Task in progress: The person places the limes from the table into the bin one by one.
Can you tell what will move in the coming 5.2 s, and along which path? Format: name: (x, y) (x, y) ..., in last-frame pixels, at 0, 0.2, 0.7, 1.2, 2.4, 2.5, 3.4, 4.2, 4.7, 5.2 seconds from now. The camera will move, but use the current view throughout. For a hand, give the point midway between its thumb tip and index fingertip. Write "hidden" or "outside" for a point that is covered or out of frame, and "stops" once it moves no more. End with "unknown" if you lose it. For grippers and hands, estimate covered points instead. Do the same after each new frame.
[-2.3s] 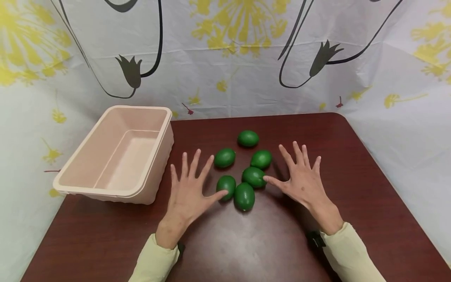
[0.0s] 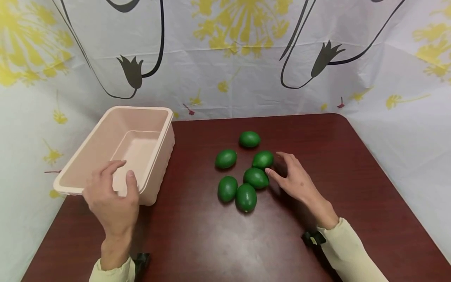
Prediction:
green lime: (263, 161) (263, 161) (263, 161) (263, 161) (263, 161) (263, 161) (263, 158) (264, 158) (263, 157) (260, 151)
left hand: (130, 166) (125, 167) (112, 169) (93, 171) (82, 173) stops

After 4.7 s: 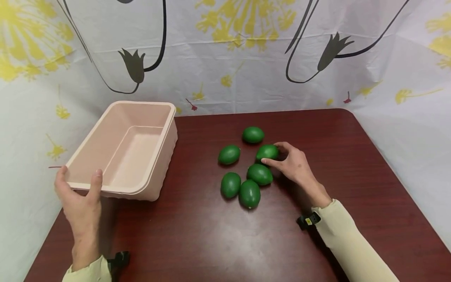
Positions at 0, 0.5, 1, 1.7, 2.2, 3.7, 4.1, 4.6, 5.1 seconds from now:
green lime: (268, 154) (264, 147) (256, 145) (250, 149) (247, 149) (229, 156) (228, 157) (227, 159) (220, 159)
right hand: (273, 153) (269, 147) (260, 147) (255, 150) (251, 150) (234, 158) (233, 159) (231, 159) (225, 161)

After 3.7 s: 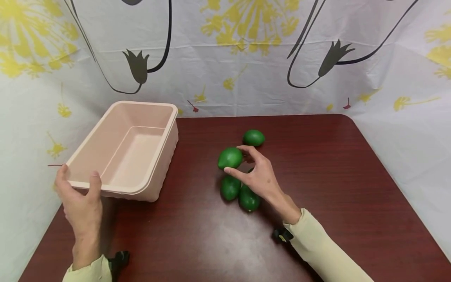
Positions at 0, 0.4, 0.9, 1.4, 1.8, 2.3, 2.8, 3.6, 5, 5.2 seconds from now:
green lime: (230, 158) (229, 159) (228, 161) (221, 161) (216, 162) (212, 163) (205, 164) (204, 162) (189, 160) (187, 160)
right hand: (235, 160) (234, 161) (232, 161) (226, 163) (221, 164) (216, 164) (210, 164) (209, 164) (195, 162) (193, 162)

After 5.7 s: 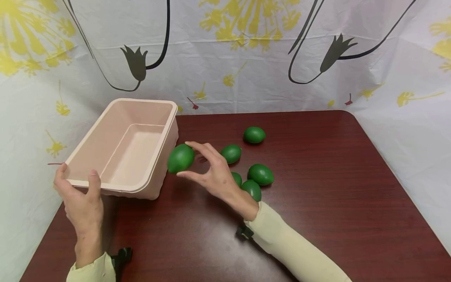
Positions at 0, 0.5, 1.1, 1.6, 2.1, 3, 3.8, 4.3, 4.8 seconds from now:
green lime: (181, 158) (175, 158) (168, 162) (165, 163) (160, 164) (151, 159) (137, 157) (145, 146) (145, 146)
right hand: (186, 160) (182, 160) (177, 161) (173, 162) (171, 162) (161, 159) (154, 155) (163, 158) (183, 154)

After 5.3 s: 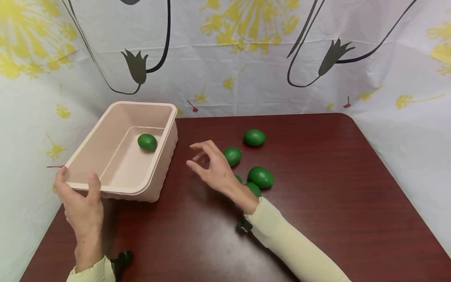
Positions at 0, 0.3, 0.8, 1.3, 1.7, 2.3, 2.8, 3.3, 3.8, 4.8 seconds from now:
right hand: (193, 155) (201, 153) (209, 153) (220, 154) (225, 153) (233, 153) (236, 154) (236, 155) (233, 156) (233, 157)

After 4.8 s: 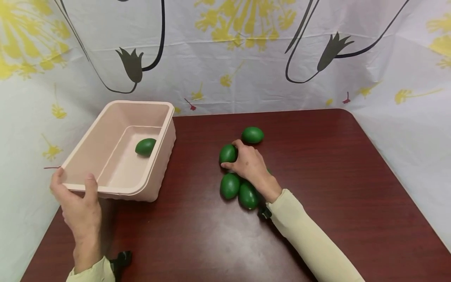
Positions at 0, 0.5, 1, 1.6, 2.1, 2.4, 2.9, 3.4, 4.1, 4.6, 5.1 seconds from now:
green lime: (228, 156) (226, 153) (220, 147) (213, 147) (206, 149) (201, 151) (192, 154) (186, 155) (176, 157) (173, 158) (170, 159)
right hand: (231, 155) (229, 152) (224, 148) (217, 148) (210, 150) (206, 152) (197, 155) (191, 156) (181, 160) (177, 160) (175, 160)

